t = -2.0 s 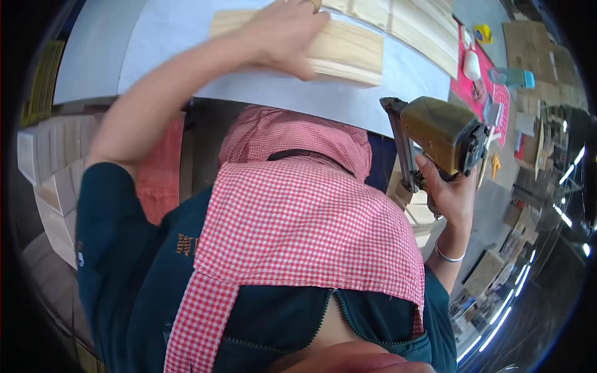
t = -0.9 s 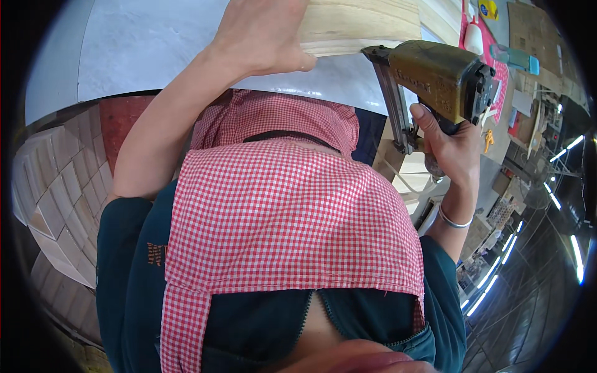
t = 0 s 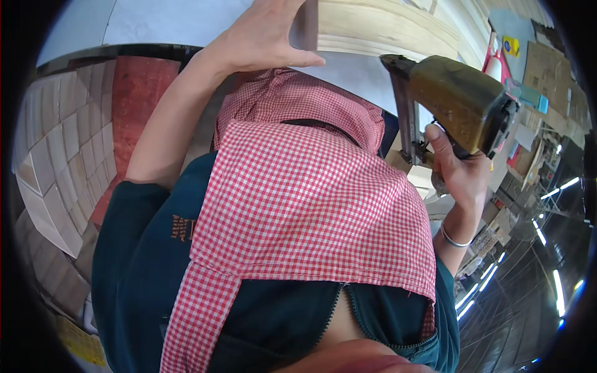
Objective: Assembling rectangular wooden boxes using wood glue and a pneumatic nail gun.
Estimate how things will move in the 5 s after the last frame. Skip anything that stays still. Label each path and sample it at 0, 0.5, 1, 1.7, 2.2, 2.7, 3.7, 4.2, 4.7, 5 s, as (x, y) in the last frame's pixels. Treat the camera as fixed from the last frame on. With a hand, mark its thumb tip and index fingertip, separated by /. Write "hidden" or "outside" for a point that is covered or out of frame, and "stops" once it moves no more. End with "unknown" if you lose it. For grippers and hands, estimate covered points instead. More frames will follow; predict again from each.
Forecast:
rectangular wooden box: (378, 30) (386, 24) (391, 24) (382, 14) (391, 30) (384, 21) outside outside outside outside
pneumatic nail gun: (450, 104) (405, 91) (406, 85) (411, 48) (478, 97) (477, 129) (500, 168) stops
left hand: (315, 61)/outside (307, 57)/outside (317, 59)/outside (332, 56)/outside (328, 54)/outside (318, 12)/outside outside outside outside outside
right hand: (425, 131)/(444, 112) (385, 120)/(403, 101) (384, 121)/(404, 99) (394, 93)/(412, 67) (456, 113)/(467, 109) (462, 139)/(476, 138) (347, 40)/(352, 31) (335, 41)/(357, 26) (330, 55)/(378, 29) (326, 58)/(376, 27)

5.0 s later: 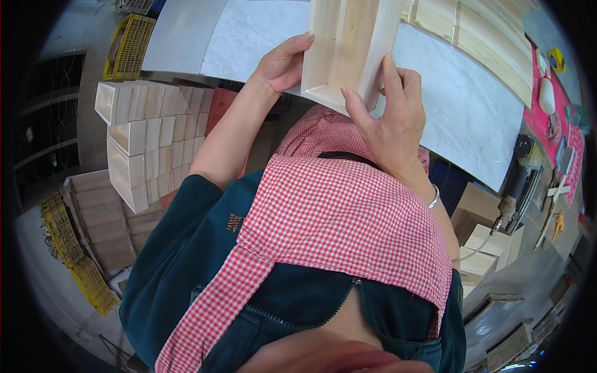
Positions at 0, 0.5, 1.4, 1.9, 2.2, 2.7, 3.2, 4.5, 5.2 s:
rectangular wooden box: (351, 45) (340, 37) (99, 152) (108, 134) stops
grooved wooden frame strip: (448, 23) (448, 23) (448, 23) (448, 23) (448, 23) (406, 16) (396, 10) outside outside
left hand: (308, 41)/(329, 36) (299, 43)/(320, 31) (94, 149)/(103, 146) (110, 152)/(113, 147) (90, 134)/(84, 140) outside (240, 18)/(250, 8) (224, 20)/(210, 17) (294, 22)/(287, 16)
right hand: (352, 90)/(384, 57) (347, 92)/(375, 50) (325, 99)/(332, 63) (327, 100)/(331, 66) (487, 66)/(493, 46) (502, 84)/(504, 68) (518, 101)/(524, 92) (541, 112)/(554, 112) (521, 95)/(529, 104)

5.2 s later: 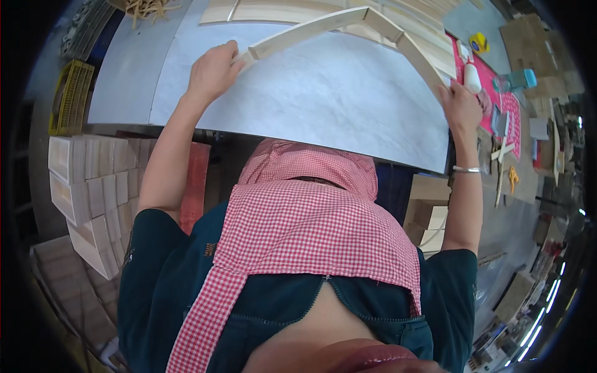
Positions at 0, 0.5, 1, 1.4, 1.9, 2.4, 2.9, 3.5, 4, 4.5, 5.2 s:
pneumatic nail gun: (461, 149) (461, 149) (461, 149) (461, 149) (461, 149) (461, 149) (464, 144) (488, 148) (414, 150) stops
grooved wooden frame strip: (350, 17) (366, 34) (362, 92) (363, 91) (361, 92) (365, 95) (364, 89) (387, 71) (394, 72) stops
left hand: (235, 63)/(229, 57) (300, 59)/(297, 48) (320, 74)/(315, 59) (314, 97)/(310, 62) (313, 113)/(312, 61) (306, 104)/(308, 63) (308, 108)/(302, 60) (351, 88)/(333, 63) (352, 91)/(344, 58) stops
right hand: (446, 88)/(455, 93) (402, 98)/(405, 92) (352, 113)/(364, 103) (345, 111)/(358, 106) (331, 111)/(333, 98) (309, 118)/(303, 105) (461, 153)/(476, 154) (472, 157)/(478, 153) (390, 163)/(403, 149) (385, 163)/(400, 147) (379, 165)/(396, 144)

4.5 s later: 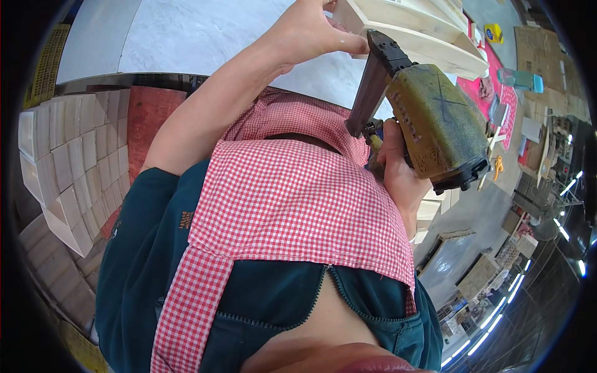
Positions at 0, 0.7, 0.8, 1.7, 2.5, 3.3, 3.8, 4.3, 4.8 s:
pneumatic nail gun: (426, 117) (426, 116) (426, 116) (413, 114) (419, 110) (467, 123) (462, 128) stops
grooved wooden frame strip: (415, 34) (414, 33) (414, 34) (414, 17) (410, 14) (339, 23) (353, 13) (343, 36) (346, 29)
white glue bottle with red nozzle: (481, 63) (481, 63) (481, 63) (481, 63) (481, 63) (481, 63) (483, 64) (497, 69) (399, 48)
left hand: (363, 44)/(356, 9) (365, 45)/(357, 11) (362, 48)/(352, 17) (370, 23)/(357, 16) (363, 22)/(353, 17) (250, 9)/(261, 58) (319, 53)/(332, 34) (290, 49)/(307, 39) (338, 84)/(343, 71)
right hand: (390, 128)/(407, 114) (382, 129)/(402, 110) (382, 135)/(403, 115) (372, 138)/(395, 111) (377, 134)/(400, 121) (454, 135)/(468, 133) (476, 68)/(488, 78) (492, 67)/(498, 81) (404, 61)/(421, 52)

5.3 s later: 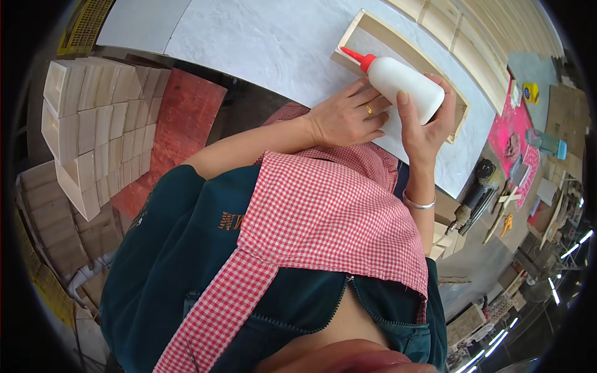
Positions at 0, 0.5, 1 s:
white glue bottle with red nozzle: (401, 84) (412, 57) (432, 59)
right hand: (397, 94)/(428, 75) (404, 65)/(439, 53) (423, 65)/(455, 59)

